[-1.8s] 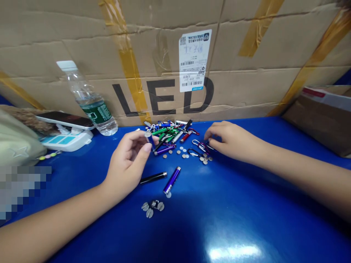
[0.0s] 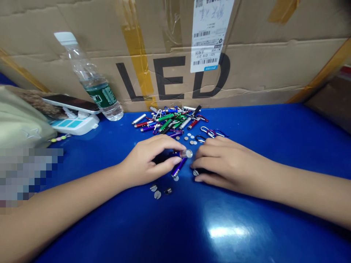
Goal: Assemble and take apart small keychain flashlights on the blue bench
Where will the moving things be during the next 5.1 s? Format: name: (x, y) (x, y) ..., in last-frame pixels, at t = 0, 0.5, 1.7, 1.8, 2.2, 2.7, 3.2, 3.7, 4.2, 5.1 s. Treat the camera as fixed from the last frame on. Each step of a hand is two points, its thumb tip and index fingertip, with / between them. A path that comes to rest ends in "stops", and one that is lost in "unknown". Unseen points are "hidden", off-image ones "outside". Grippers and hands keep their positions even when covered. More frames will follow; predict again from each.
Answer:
blue flashlight body: (180, 154) (179, 159) (182, 162) (182, 163) (186, 161) (185, 158) (180, 157) (185, 160) (181, 155) (179, 157)
silver flashlight end cap: (196, 172) (198, 157) (194, 162) (194, 163) (194, 162) (198, 158) (193, 158) (192, 160) (193, 154) (192, 156)
left hand: (178, 158)/(186, 152) (183, 164)/(190, 159) (183, 165)/(192, 159) (184, 166)/(193, 160) (184, 165)/(192, 163) (184, 161)/(192, 155) (183, 159)/(190, 153) (183, 161)/(191, 159) (184, 158)/(190, 152) (184, 159)/(188, 155)
right hand: (197, 177)/(195, 172) (199, 151)/(203, 159) (194, 158)/(206, 172) (194, 159)/(206, 173) (191, 152)/(203, 175) (196, 145)/(205, 172) (196, 151)/(206, 167) (193, 156)/(204, 168) (195, 152)/(203, 164) (193, 156)/(205, 169)

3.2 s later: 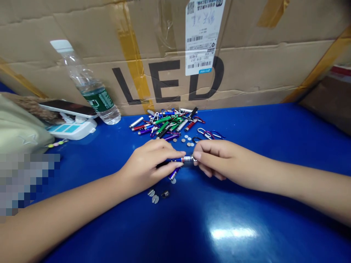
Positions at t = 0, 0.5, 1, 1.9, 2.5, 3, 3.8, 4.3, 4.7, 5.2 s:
blue flashlight body: (177, 160) (180, 163) (177, 158) (175, 160) (181, 162) (184, 165) (182, 168) (185, 160) (185, 169) (182, 168)
silver flashlight end cap: (189, 160) (188, 163) (189, 156) (188, 159) (188, 160) (190, 164) (188, 167) (190, 160) (189, 170) (187, 168)
left hand: (179, 162)/(186, 156) (178, 164)/(186, 162) (180, 161)/(186, 155) (180, 162)/(184, 158) (180, 166)/(186, 162) (177, 167)/(187, 164) (174, 171)/(184, 168) (180, 165)/(186, 162) (176, 173)/(188, 171) (176, 171)/(185, 169)
right hand: (192, 153)/(202, 169) (189, 159)/(200, 171) (190, 154)/(199, 166) (188, 159)/(201, 171) (188, 157)/(202, 176) (188, 155)/(203, 172) (182, 151)/(197, 184) (191, 158)/(203, 181) (187, 165)/(210, 200) (185, 170)/(203, 180)

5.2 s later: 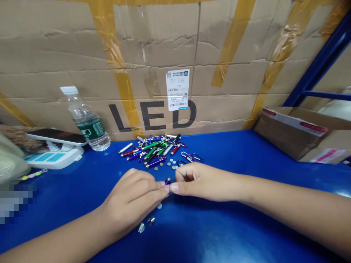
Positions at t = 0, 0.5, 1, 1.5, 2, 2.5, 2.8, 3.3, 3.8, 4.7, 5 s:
blue flashlight body: (166, 189) (176, 185) (170, 184) (165, 184) (160, 180) (164, 184) (163, 181) (159, 185) (159, 178) (153, 173) (152, 180)
silver flashlight end cap: (169, 188) (178, 186) (175, 184) (172, 182) (171, 176) (172, 182) (171, 179) (170, 181) (172, 173) (159, 168) (160, 174)
blue carabiner clip: (197, 158) (197, 158) (197, 158) (197, 158) (197, 158) (197, 158) (197, 158) (197, 158) (192, 162) (179, 170) (169, 184)
left hand: (161, 193)/(168, 190) (161, 192)/(174, 191) (166, 193)/(180, 187) (165, 185)/(175, 179) (167, 180)/(173, 174) (166, 185)/(176, 178) (166, 183)/(176, 176) (168, 184)/(176, 176) (167, 180)/(172, 172) (165, 172)/(167, 170) (167, 178)/(162, 182)
right hand: (167, 190)/(184, 199) (169, 171)/(185, 194) (170, 170)/(185, 196) (171, 175)/(180, 199) (176, 179)/(180, 181) (175, 182)/(183, 193) (173, 177)/(180, 192) (179, 180)/(180, 186) (177, 170)/(183, 172) (186, 172)/(189, 175) (172, 188)/(179, 191)

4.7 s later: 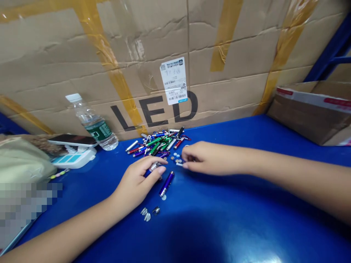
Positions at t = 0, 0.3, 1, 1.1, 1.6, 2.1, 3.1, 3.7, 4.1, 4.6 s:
blue flashlight body: (152, 169) (153, 175) (159, 178) (160, 177) (161, 173) (146, 154) (142, 159) stops
black flashlight body: hidden hidden hidden hidden hidden (150, 183) (150, 177) (159, 172) (162, 175) (163, 178)
silver flashlight end cap: (159, 164) (161, 169) (166, 172) (166, 172) (158, 157) (151, 146) hidden hidden hidden hidden
blue carabiner clip: (180, 164) (169, 179) (170, 166) (170, 167) (170, 167) hidden hidden hidden hidden hidden
left hand: (165, 167)/(167, 164) (167, 173)/(164, 177) (168, 174)/(172, 166) (169, 175)/(172, 159) (168, 172)/(174, 160) (144, 146)/(146, 134) (156, 179)/(164, 174) (165, 176)/(168, 170) (167, 181)/(170, 174) (167, 182)/(170, 175)
right hand: (186, 166)/(190, 168) (172, 182)/(180, 184) (175, 172)/(178, 172) (174, 173)/(177, 172) (174, 174)/(178, 176) (180, 176)/(179, 175) (183, 166)/(179, 166) (178, 168)/(174, 167) (175, 175)/(170, 172) (178, 178)/(170, 173)

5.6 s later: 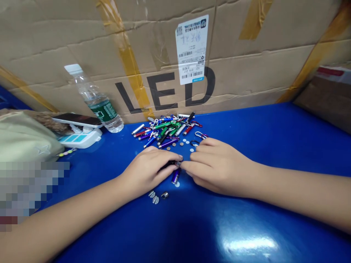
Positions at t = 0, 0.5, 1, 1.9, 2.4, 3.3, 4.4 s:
right hand: (191, 168)/(187, 168) (195, 155)/(188, 152) (194, 149)/(193, 149) (198, 154)/(196, 156) (197, 154)/(195, 156) (192, 159)/(191, 162) (190, 163)/(180, 160)

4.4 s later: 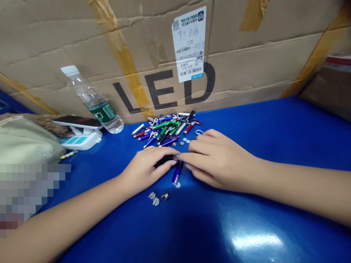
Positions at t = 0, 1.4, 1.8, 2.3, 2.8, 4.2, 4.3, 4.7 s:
black flashlight body: (168, 158) (168, 158) (166, 151) (166, 151) (156, 139) (170, 158) (169, 158) (166, 151)
left hand: (175, 162)/(179, 155) (175, 162)/(179, 156) (172, 157)/(175, 149) (172, 157)/(174, 148) (162, 143)/(158, 135) (177, 163)/(179, 156) (176, 162)/(179, 156) (173, 155)/(175, 147)
right hand: (190, 163)/(180, 160) (185, 159)/(182, 161) (184, 150)/(178, 147) (181, 157)/(173, 148) (183, 162)/(164, 152) (186, 163)/(183, 170) (187, 164)/(183, 169) (182, 177)/(173, 175)

